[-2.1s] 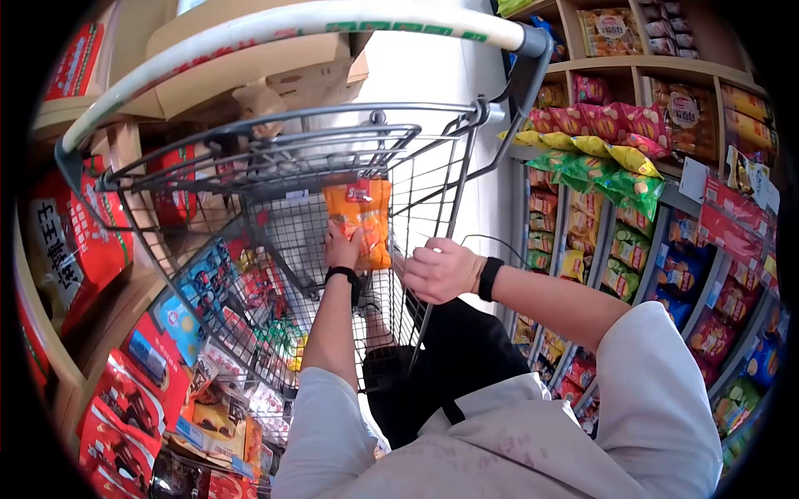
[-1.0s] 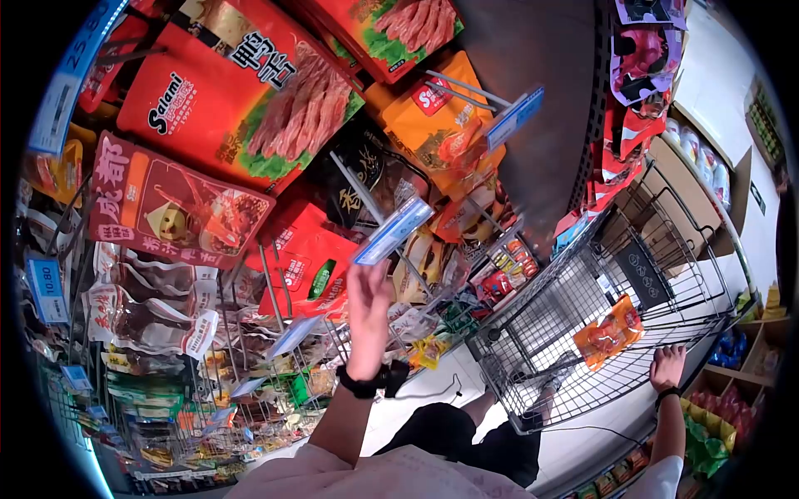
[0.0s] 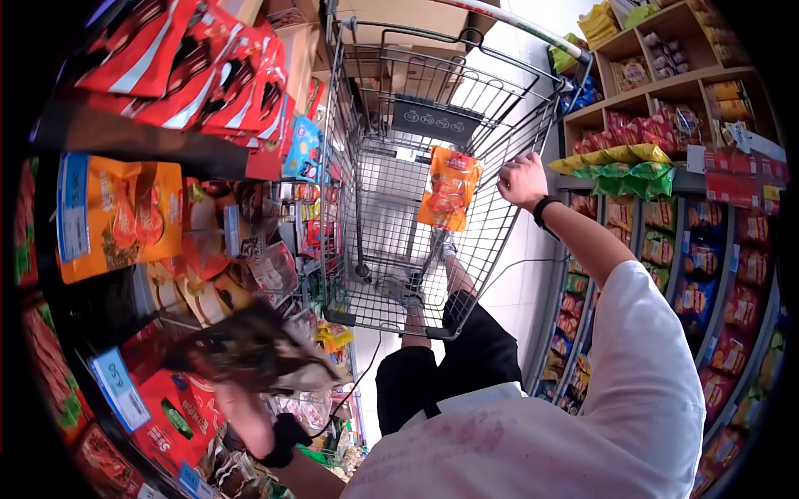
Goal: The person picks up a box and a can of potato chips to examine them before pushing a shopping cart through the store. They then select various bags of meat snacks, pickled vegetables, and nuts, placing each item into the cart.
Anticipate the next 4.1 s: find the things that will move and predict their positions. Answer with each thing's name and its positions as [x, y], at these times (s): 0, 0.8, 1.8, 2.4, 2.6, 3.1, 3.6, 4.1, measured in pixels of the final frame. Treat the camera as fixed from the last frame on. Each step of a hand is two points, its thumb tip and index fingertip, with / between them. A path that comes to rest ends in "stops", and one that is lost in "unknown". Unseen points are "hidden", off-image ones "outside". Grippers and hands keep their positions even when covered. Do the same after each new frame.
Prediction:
wire shopping cart: [424, 175] [442, 145] [429, 164] [425, 207] [426, 208] [430, 205] [432, 206] [442, 189]
black snack bag: [253, 349] [418, 182] [418, 200] stops
red meat snack bag: [172, 418] [172, 418] [172, 418] [172, 418] [172, 418] [163, 403] [208, 418] [403, 312]
left hand: [232, 374]/[234, 363] [401, 172]/[398, 173] [447, 258]/[440, 251] [393, 376]/[386, 371] [301, 416]/[291, 408] [197, 426]/[180, 421] [216, 446]/[207, 428] [372, 322]/[360, 309]
right hand: [504, 177]/[511, 179] [504, 168]/[508, 166] [501, 170]/[506, 169] [504, 228]/[509, 224] [505, 227]/[510, 224] [506, 222]/[510, 219] stops

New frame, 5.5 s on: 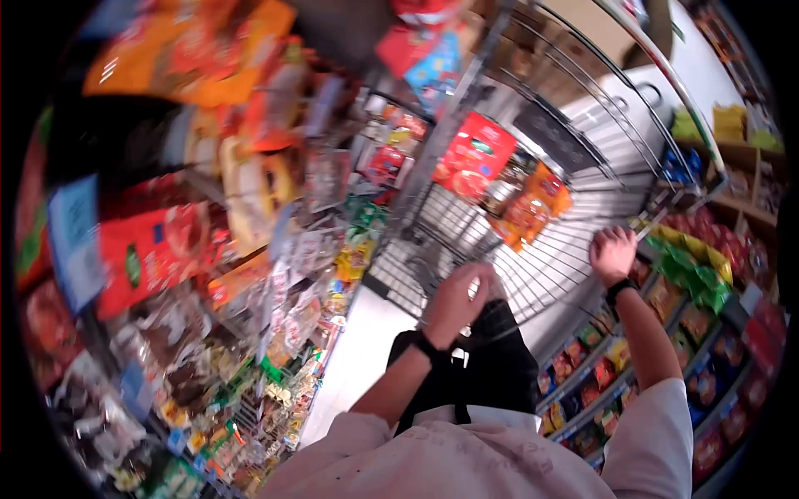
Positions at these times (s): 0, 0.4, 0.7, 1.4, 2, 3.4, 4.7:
red meat snack bag: [150, 256] [150, 256] [147, 245] [218, 332] [468, 274] [452, 178] [452, 178]
white pack of light brown meat: hidden [148, 346] [148, 346] hidden hidden hidden [166, 347]
left hand: [481, 277]/[486, 267] [215, 331]/[199, 314] [168, 296]/[161, 283] [197, 378]/[198, 357] [435, 288]/[424, 264] [431, 342]/[427, 334] [144, 358]/[133, 349]
right hand: [594, 240]/[598, 240] [596, 231]/[600, 233] [559, 239]/[556, 233] [307, 338]/[298, 311] [477, 280]/[474, 264] [507, 351]/[505, 342] [481, 339]/[481, 332]

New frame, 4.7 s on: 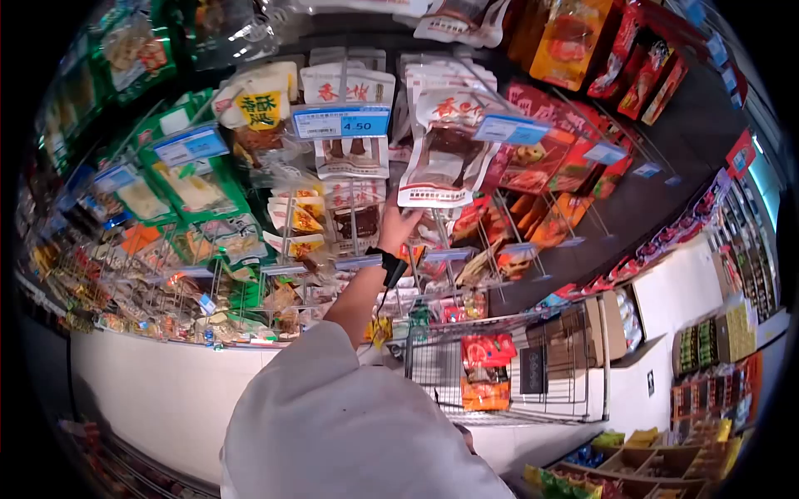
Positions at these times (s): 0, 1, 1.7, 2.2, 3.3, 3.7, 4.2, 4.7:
wire shopping cart: [509, 368] [509, 368] [509, 368] [494, 382] [499, 377] [501, 369] [490, 367] [484, 366]
white pack of light brown meat: [424, 227] [431, 263] [453, 358] [464, 384] [462, 396] stops
left hand: [421, 208]/[409, 190] [421, 251]/[425, 248] [455, 339]/[456, 325] [456, 385]/[460, 373] [445, 374]/[445, 368] [358, 292]/[358, 272] [347, 222]/[325, 204] [349, 221]/[345, 216]
right hand: [452, 423]/[449, 423] [468, 400]/[465, 399] [448, 371]/[452, 361] [496, 410]/[498, 408] [488, 408]/[486, 407] [404, 384]/[403, 378] [392, 355]/[391, 350] [389, 360]/[387, 357]

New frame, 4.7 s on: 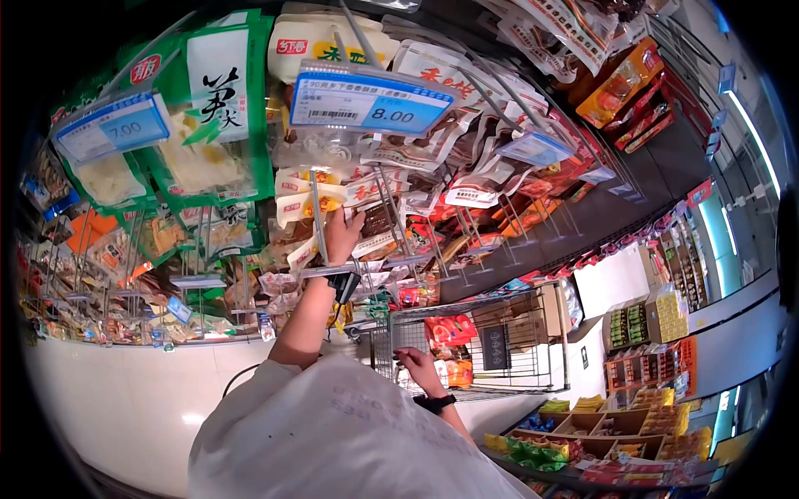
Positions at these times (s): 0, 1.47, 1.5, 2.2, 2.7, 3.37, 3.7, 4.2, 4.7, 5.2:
wire shopping cart: [472, 347] [508, 344] [508, 344] [523, 356] [523, 357] [490, 349] [484, 350] [486, 343] [482, 348] [482, 348]
white pack of dark meat: [372, 215] [354, 295] [351, 292] [436, 355] [416, 351] [426, 353] stops
yellow-label meat snack packs: [306, 212] [306, 212] [306, 212] [306, 212] [306, 212] [306, 212] [306, 212] [306, 212] [321, 232] [324, 272]
left hand: [360, 209]/[352, 203] [344, 273]/[341, 265] [341, 277]/[337, 265] [451, 349]/[451, 342] [431, 351]/[432, 346] [438, 357]/[435, 336] [441, 356]/[441, 350] [329, 286]/[330, 279] [311, 247]/[283, 204] [309, 272]/[300, 250]
right hand: [401, 352]/[396, 348] [428, 352]/[420, 332] [428, 354]/[419, 334] [459, 375]/[458, 377] [484, 388]/[486, 388] [487, 387]/[489, 388] [445, 383]/[447, 382] [409, 359]/[407, 356] [326, 249]/[341, 210] [331, 262]/[330, 255]

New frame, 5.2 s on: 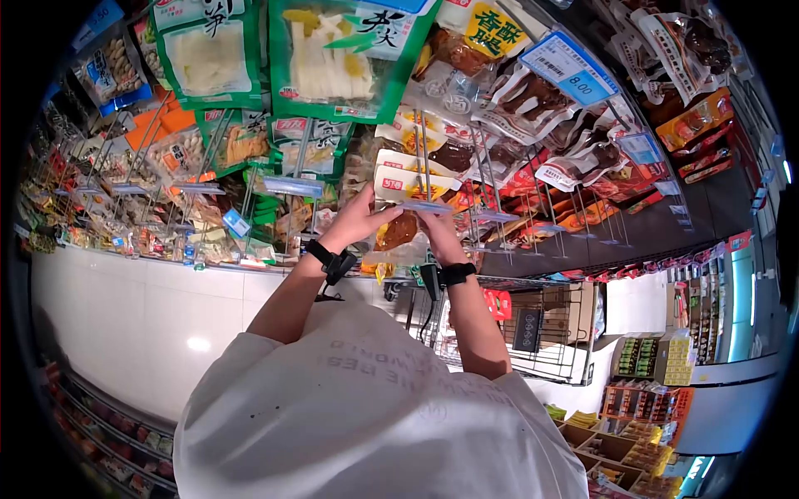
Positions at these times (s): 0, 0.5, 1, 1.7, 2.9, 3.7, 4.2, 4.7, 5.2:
wire shopping cart: [518, 327] [518, 327] [518, 327] [524, 323] [502, 328] [491, 342] [430, 380] stops
yellow-label meat snack packs: [404, 212] [410, 268] [441, 312] [464, 330] [398, 332] stops
green pickled snack bags: [308, 150] [308, 150] [308, 150] [308, 150] [308, 150] [308, 150] [308, 150] [312, 148] [307, 175]
left hand: [400, 206]/[393, 185] [408, 262]/[410, 244] [455, 305]/[454, 295] [467, 305]/[470, 299] [448, 310]/[447, 308] [333, 327]/[325, 321] [293, 222]/[289, 204] [294, 130]/[283, 107] [290, 145]/[294, 141]
right hand: [418, 203]/[417, 197] [418, 279]/[427, 245] [458, 321]/[463, 303] [488, 328]/[482, 327] [450, 329]/[443, 339] [392, 366]/[407, 357] [406, 393]/[401, 389] [399, 363]/[397, 355] [383, 374]/[379, 368]

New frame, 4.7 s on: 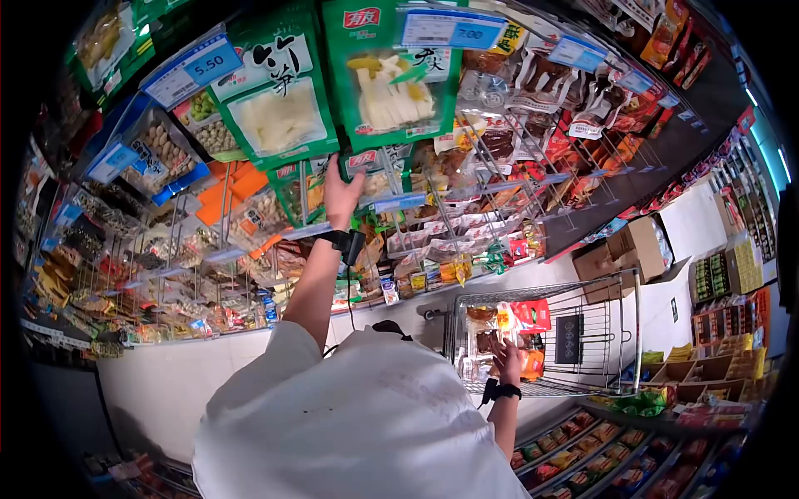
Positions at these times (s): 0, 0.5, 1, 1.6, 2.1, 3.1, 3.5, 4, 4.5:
wire shopping cart: [547, 339] [547, 339] [547, 339] [547, 339] [547, 339] [566, 364] [568, 358] [557, 353] [556, 344]
green pickled snack bags: [378, 178] [384, 201] [411, 261] [463, 339] [505, 370] [482, 372] [481, 375] [499, 366] [498, 361]
left hand: [362, 166]/[342, 150] [367, 178]/[367, 174] [397, 240]/[398, 234] [475, 317]/[475, 308] [516, 359]/[517, 354] [481, 364]/[483, 351] [476, 368]/[475, 354] [491, 361]/[490, 352] [443, 301]/[448, 292]
right hand: [510, 343]/[505, 337] [500, 357]/[494, 353] [488, 321]/[484, 313] [475, 362]/[477, 347] [514, 387]/[507, 381] [537, 394]/[539, 395] [536, 395]/[538, 398] [535, 397]/[537, 400] [483, 365]/[489, 359]

